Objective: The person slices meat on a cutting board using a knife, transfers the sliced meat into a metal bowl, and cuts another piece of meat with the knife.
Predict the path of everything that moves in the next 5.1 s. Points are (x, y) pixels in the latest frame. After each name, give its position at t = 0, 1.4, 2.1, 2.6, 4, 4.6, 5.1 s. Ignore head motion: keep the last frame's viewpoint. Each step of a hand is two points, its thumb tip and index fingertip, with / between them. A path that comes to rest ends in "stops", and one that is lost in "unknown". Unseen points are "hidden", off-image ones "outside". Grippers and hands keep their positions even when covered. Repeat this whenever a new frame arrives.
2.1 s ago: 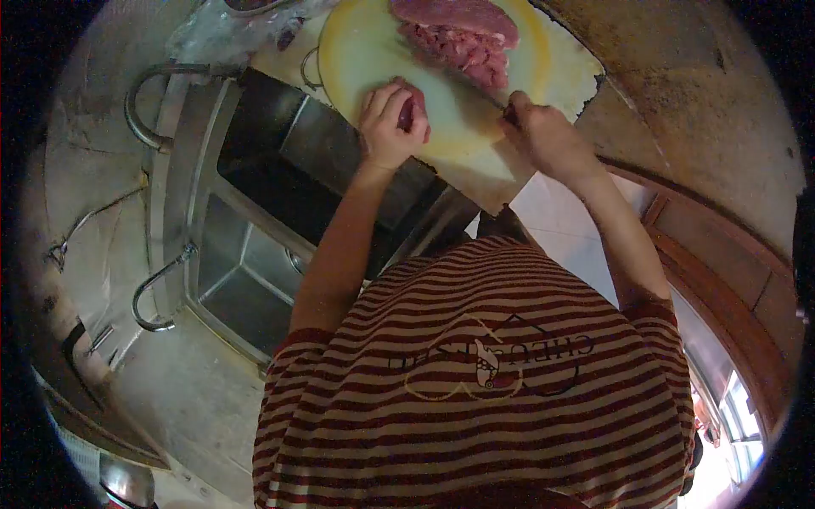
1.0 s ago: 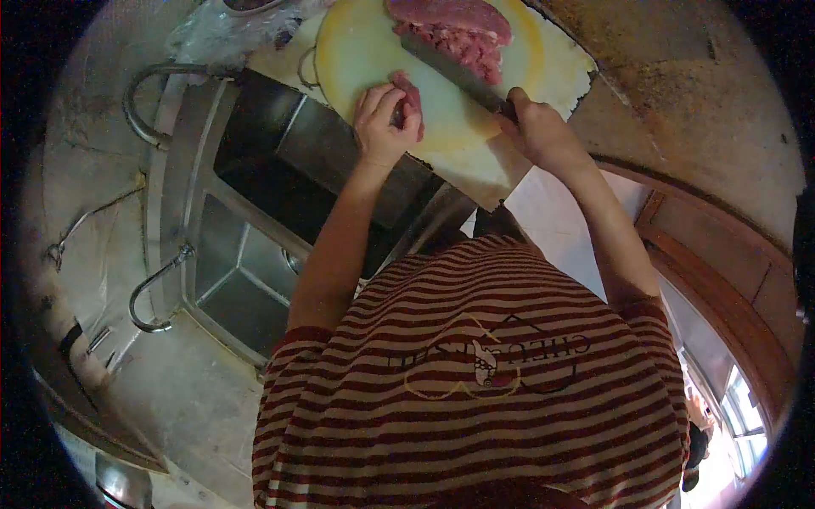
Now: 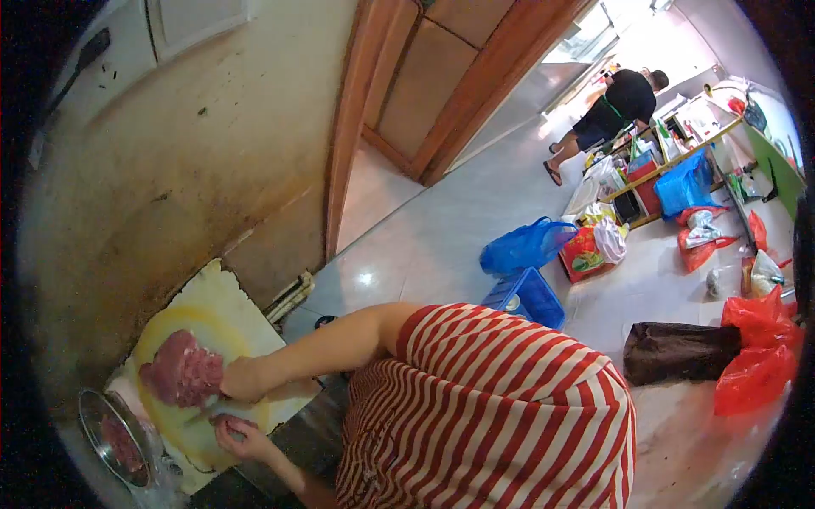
steel cleaver: (204, 410) (233, 419) (229, 419) (192, 435) (233, 415) (187, 441) (225, 420)
right hand: (247, 395)/(243, 391) (263, 401)/(256, 384) (263, 401)/(258, 388) (212, 417)/(202, 404) (266, 391)/(254, 381) (210, 425)/(201, 414) (255, 398)/(240, 390)

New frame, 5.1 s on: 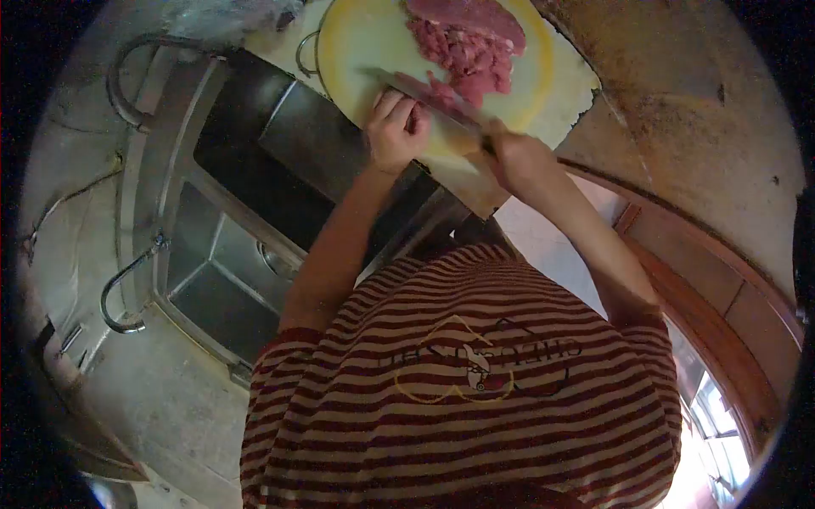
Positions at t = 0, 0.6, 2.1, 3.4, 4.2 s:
steel cleaver: (428, 99) (452, 119) (344, 54) (454, 133) (442, 114)
right hand: (482, 151)/(488, 128) (503, 171)/(515, 158) (401, 83)/(410, 67) (499, 185)/(513, 173) (487, 171)/(498, 161)

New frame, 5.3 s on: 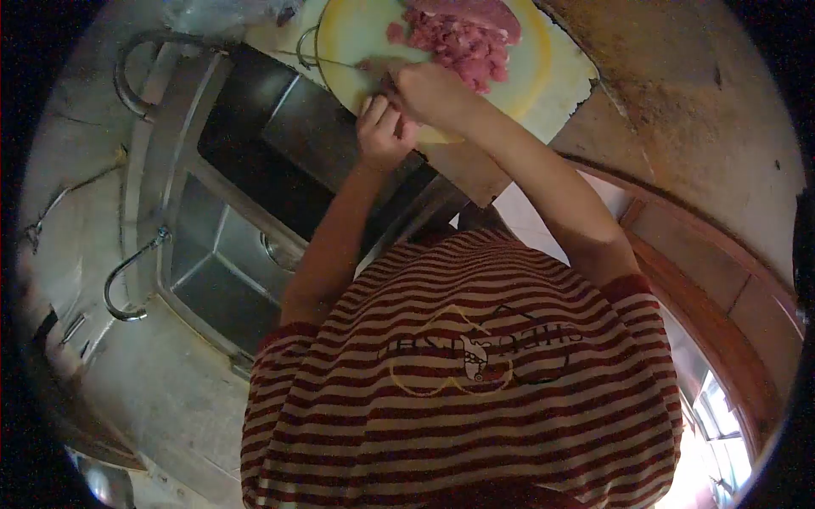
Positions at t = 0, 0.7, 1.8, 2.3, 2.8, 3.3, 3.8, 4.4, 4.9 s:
steel cleaver: (334, 64) (360, 76) (344, 62) (406, 106) (412, 96) (397, 107) (440, 42) (463, 101) (413, 79)
right hand: (388, 87)/(394, 69) (425, 114)/(426, 93) (402, 96)/(408, 79) (461, 148)/(467, 131) (472, 140)/(481, 126) (454, 148)/(463, 133) (477, 87)/(491, 68) (501, 147)/(516, 137) (454, 129)/(467, 118)

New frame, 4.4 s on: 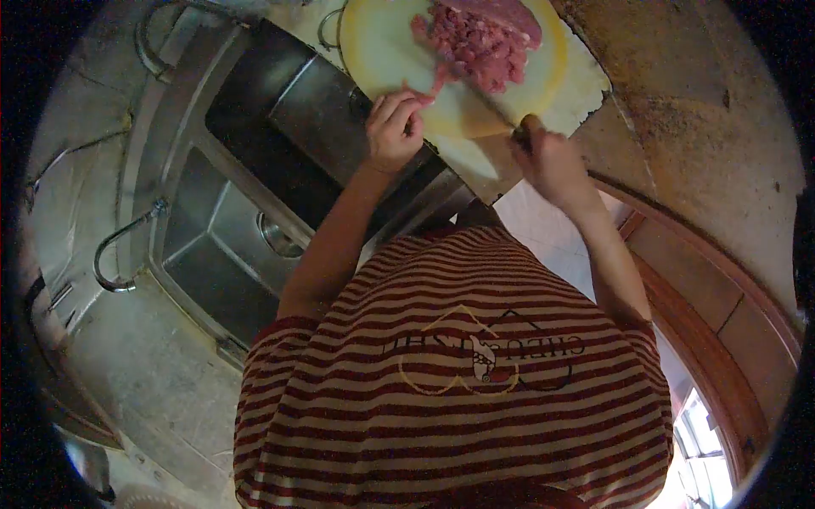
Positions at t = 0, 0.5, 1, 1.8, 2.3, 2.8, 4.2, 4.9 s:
steel cleaver: (481, 97) (434, 70) (456, 123) (491, 30) (565, 106) (539, 108) (572, 84) (602, 96)
large slab of raw meat: (497, 13) (497, 13) (497, 13) (497, 13) (497, 13) (497, 13) (497, 13) outside
pile of sliced meat: (479, 48) (479, 48) (479, 48) (469, 47) (478, 53) (483, 56) outside outside
left hand: (412, 111)/(419, 104) (410, 113)/(414, 106) (421, 112)/(417, 104) (447, 105)/(442, 84) outside (473, 51)/(457, 21) outside outside
right hand: (514, 146)/(529, 137) (469, 123)/(483, 114) (506, 168)/(519, 158) (505, 92)/(513, 93) (557, 162)/(555, 175) (528, 162)/(522, 169) (555, 166)/(562, 170) (567, 166)/(573, 168)

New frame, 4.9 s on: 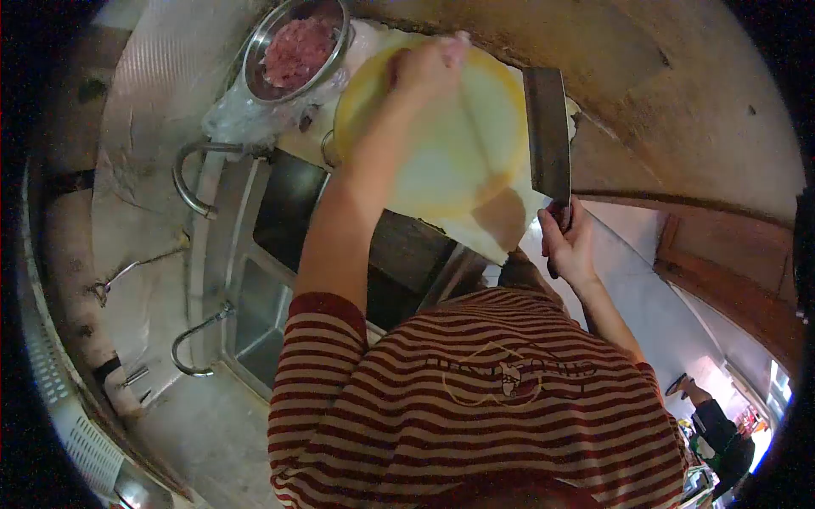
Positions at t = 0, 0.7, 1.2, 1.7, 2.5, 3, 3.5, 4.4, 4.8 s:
steel cleaver: (549, 132) (523, 152) (508, 149) (515, 142) (502, 140) (475, 168) (457, 169) (523, 138) (520, 136)
large slab of raw meat: (423, 59) (395, 123) (418, 123) (441, 142) (416, 143) (415, 159) (413, 160) (424, 132) (426, 126)
left hand: (460, 61)/(452, 53) (365, 119)/(355, 122) (427, 132)/(419, 127) (406, 95)/(387, 91) (463, 183)/(461, 162) (439, 209)/(439, 199) (413, 169)/(386, 161) (432, 100)/(418, 86) (447, 165)/(446, 151)
right hand: (539, 213)/(547, 211) (526, 231)/(535, 227) (516, 227)/(526, 226) (527, 215)/(534, 220) (529, 208)/(536, 204) (514, 233)/(520, 220) (494, 233)/(503, 220) (540, 208)/(541, 210) (537, 205)/(540, 208)

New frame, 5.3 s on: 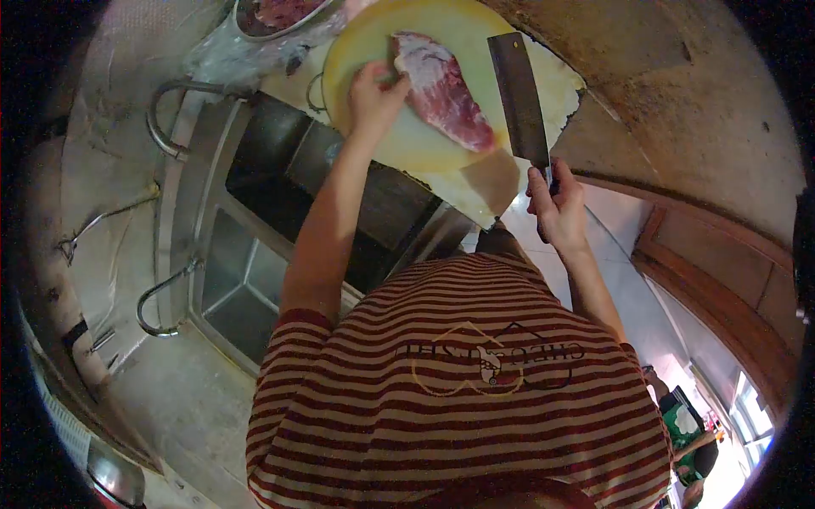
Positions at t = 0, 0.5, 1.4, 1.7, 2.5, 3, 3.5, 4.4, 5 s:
steel cleaver: (518, 98) (502, 97) (367, 75) (393, 88) (340, 65) (380, 51) (423, 103) (462, 116) (476, 129)
large slab of raw meat: (442, 93) (440, 98) (400, 87) (411, 93) (387, 75) (420, 108) (422, 103) (433, 95) (431, 97)
left hand: (406, 79)/(387, 67) (430, 70)/(404, 55) (379, 90)/(363, 79) (379, 89)/(366, 82) (384, 97)/(370, 88) (368, 124)/(351, 115) (412, 127)/(409, 107) (440, 130)/(437, 114) (441, 126)/(430, 118)
right hand: (531, 172)/(533, 172) (518, 171)/(525, 166) (406, 110)/(418, 96) (435, 123)/(448, 107) (385, 103)/(394, 86) (437, 87)/(455, 75) (470, 142)/(483, 124) (512, 157)/(525, 146) (536, 186)/(544, 172)

